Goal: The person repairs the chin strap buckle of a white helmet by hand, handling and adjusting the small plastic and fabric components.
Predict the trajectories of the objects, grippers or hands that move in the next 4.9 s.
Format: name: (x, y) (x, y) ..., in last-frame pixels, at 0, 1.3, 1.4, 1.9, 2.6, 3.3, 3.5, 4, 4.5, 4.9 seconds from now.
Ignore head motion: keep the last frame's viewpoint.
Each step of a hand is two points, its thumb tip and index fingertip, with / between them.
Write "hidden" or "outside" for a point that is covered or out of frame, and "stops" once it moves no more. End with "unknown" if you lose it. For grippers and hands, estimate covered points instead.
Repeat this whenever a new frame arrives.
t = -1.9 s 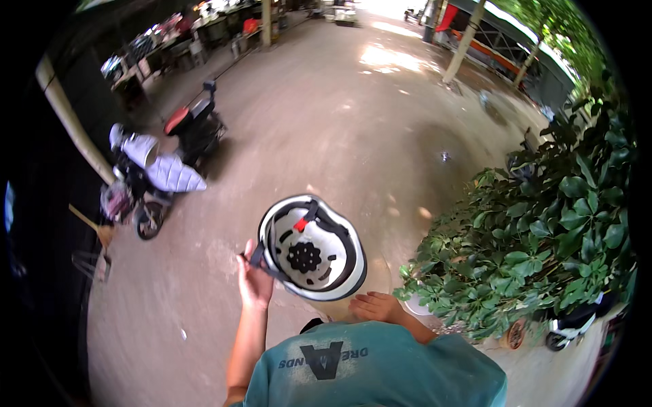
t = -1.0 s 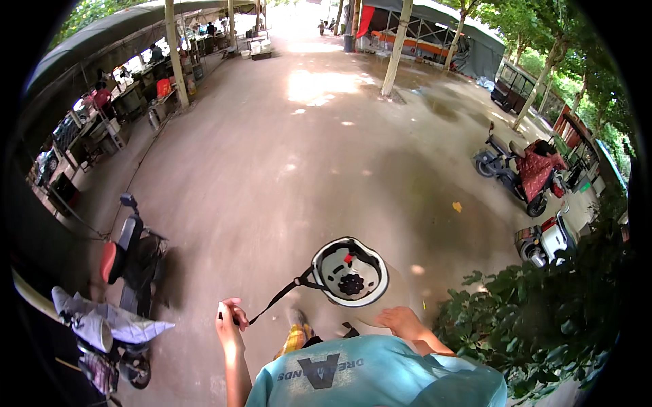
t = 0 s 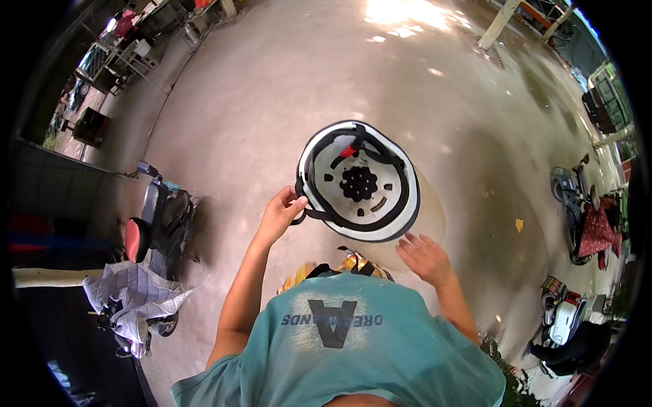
white helmet with visor and black chin strap: (359, 182) outside outside outside outside outside outside outside outside outside
red plastic buckle clip: (346, 153) (346, 153) (346, 153) (346, 153) (346, 153) (346, 153) (346, 153) (346, 153) (333, 10) (336, 11)
left hand: (305, 197)/(305, 197) (226, 35)/(231, 39) (221, 33)/(225, 38) (220, 33)/(222, 39) (203, 23)/(205, 33) (191, 24)/(193, 33) (188, 27)/(190, 35) outside outside outside
right hand: (409, 255)/(403, 248) (360, 23)/(350, 20) (359, 20)/(349, 17) (355, 10)/(344, 6) (358, 10)/(349, 7) (358, 7)/(349, 4) (356, 6)/(348, 3) (354, 3)/(347, 1) stops

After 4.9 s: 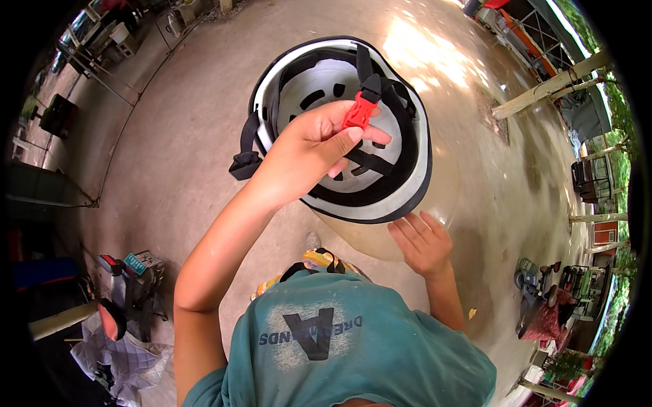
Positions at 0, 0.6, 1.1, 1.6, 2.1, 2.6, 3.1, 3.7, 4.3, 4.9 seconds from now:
white helmet with visor and black chin strap: (344, 132) (322, 107) (219, 59) (151, 60) (112, 155) (98, 268) (97, 316) (107, 326) (101, 328) (101, 328)
red plastic buckle clip: (356, 119) (340, 82) (192, 29) (121, 44) (81, 158) (84, 286) (88, 329) (88, 330) (85, 329) (82, 324)
left hand: (361, 125)/(377, 113) (341, 95)/(343, 86) (196, 38)/(200, 35) (123, 49)/(126, 49) (85, 159)/(89, 159) (88, 285)/(91, 285) (92, 329)/(93, 330) (90, 329)/(92, 329) (88, 336)/(87, 332) (81, 346)/(82, 344)
right hand: (403, 233)/(398, 226) (388, 191)/(383, 185) (298, 104)/(294, 102) (211, 64)/(208, 64) (151, 109)/(147, 113) (99, 215)/(96, 222) (94, 284)/(93, 287) (118, 313)/(118, 312) (89, 326)/(87, 327) (83, 324)/(85, 325)

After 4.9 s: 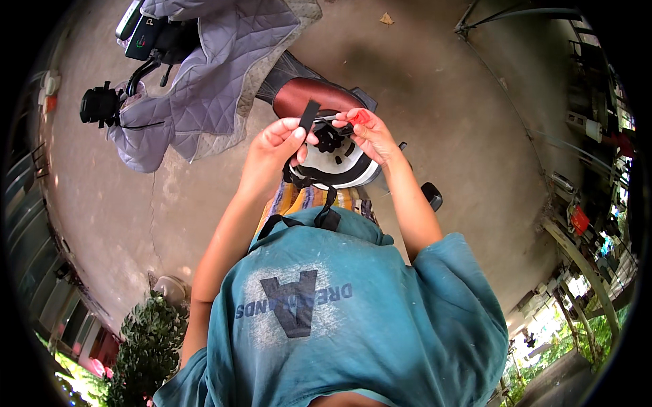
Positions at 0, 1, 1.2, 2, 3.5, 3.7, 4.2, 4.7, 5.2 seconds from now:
red plastic buckle clip: (359, 118) (326, 127) (329, 120) (339, 106) (331, 116) (333, 118) (330, 119) (331, 122) (337, 122)
left hand: (303, 130)/(310, 129) (301, 138)/(304, 140) (303, 134)/(306, 141) (326, 116)/(329, 123) (339, 120)/(332, 110) (338, 123)/(330, 110) (338, 127)/(330, 112) (336, 130)/(330, 114) (342, 130)/(330, 111)
right hand: (357, 126)/(349, 115) (333, 131)/(318, 119) (329, 127)/(318, 115) (336, 115)/(327, 97) (406, 80)/(397, 81) (405, 77)/(392, 76) (354, 109)/(349, 102) (343, 117)/(343, 119) (349, 116)/(349, 119)

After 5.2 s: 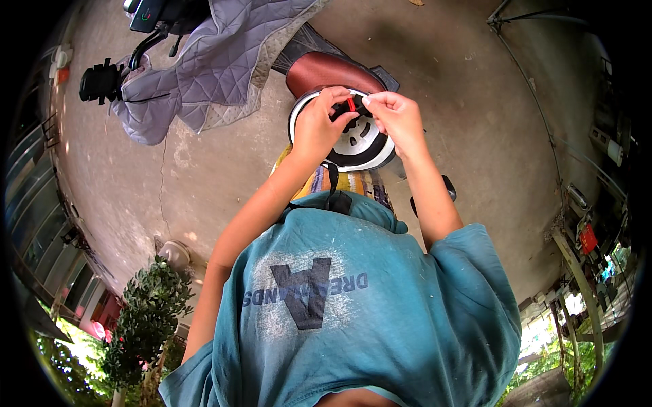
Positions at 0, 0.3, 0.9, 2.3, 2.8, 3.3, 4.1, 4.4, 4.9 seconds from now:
red plastic buckle clip: (351, 105) (352, 106) (355, 107) (344, 105) (337, 106) (334, 103) (350, 104) stops
left hand: (357, 114)/(344, 92) (357, 115)/(346, 94) (358, 116)/(350, 98) (352, 116)/(344, 96) (344, 116)/(337, 98) (339, 112)/(338, 93) (355, 113)/(353, 95) stops
right hand: (366, 100)/(366, 103) (364, 101)/(365, 103) (367, 102)/(369, 104) (363, 105)/(362, 106) (354, 108)/(355, 108) (342, 108)/(346, 106) (383, 91)/(389, 90) (364, 100)/(365, 103) (361, 107)/(364, 109)

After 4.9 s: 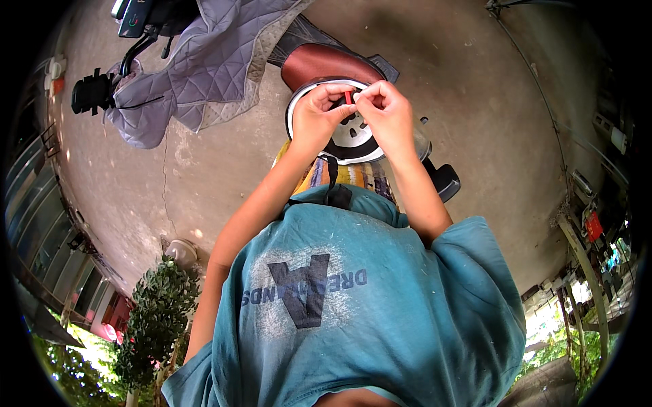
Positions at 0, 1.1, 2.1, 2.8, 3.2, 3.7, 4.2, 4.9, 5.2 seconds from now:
red plastic buckle clip: (348, 98) (353, 108) (352, 104) (362, 103) (364, 104) (361, 102) (361, 101) (356, 102) (341, 102)
left hand: (355, 106)/(351, 88) (354, 118)/(355, 100) (351, 113)/(352, 95) (357, 113)/(357, 97) (361, 115)/(362, 98) (359, 112)/(358, 96) (357, 109)/(357, 95) (353, 107)/(354, 97) (340, 111)/(341, 92)
right hand: (358, 99)/(361, 101) (359, 107)/(361, 103) (358, 102)/(364, 91) (367, 99)/(370, 92) (367, 100)/(370, 93) (366, 100)/(370, 89) (366, 104)/(370, 96) (368, 110)/(361, 94) (372, 104)/(371, 96)

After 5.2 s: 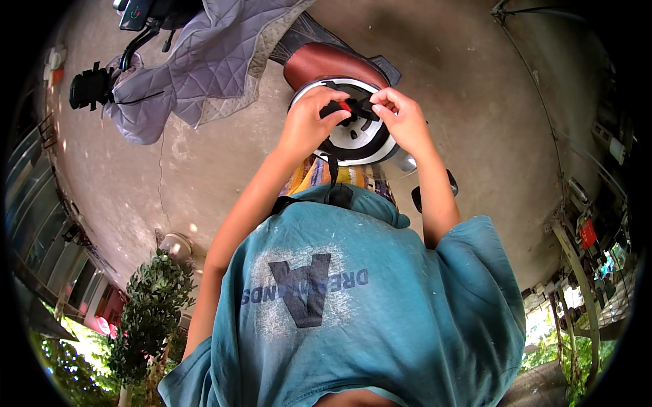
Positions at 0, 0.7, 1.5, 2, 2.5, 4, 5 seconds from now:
red plastic buckle clip: (344, 106) (329, 106) (376, 68) (356, 82) hidden (270, 157) (252, 118)
left hand: (343, 114)/(345, 96) (339, 113)/(335, 98) (296, 149)/(300, 116) (339, 93)/(335, 73) (305, 107)/(314, 98) (266, 155)/(264, 143) (242, 129)/(250, 96)
right hand: (375, 108)/(374, 101) (393, 80)/(398, 60) (370, 75)/(358, 69) (357, 85)/(355, 79) (365, 100)/(371, 93) (347, 108)/(341, 91) (322, 222)/(303, 223)

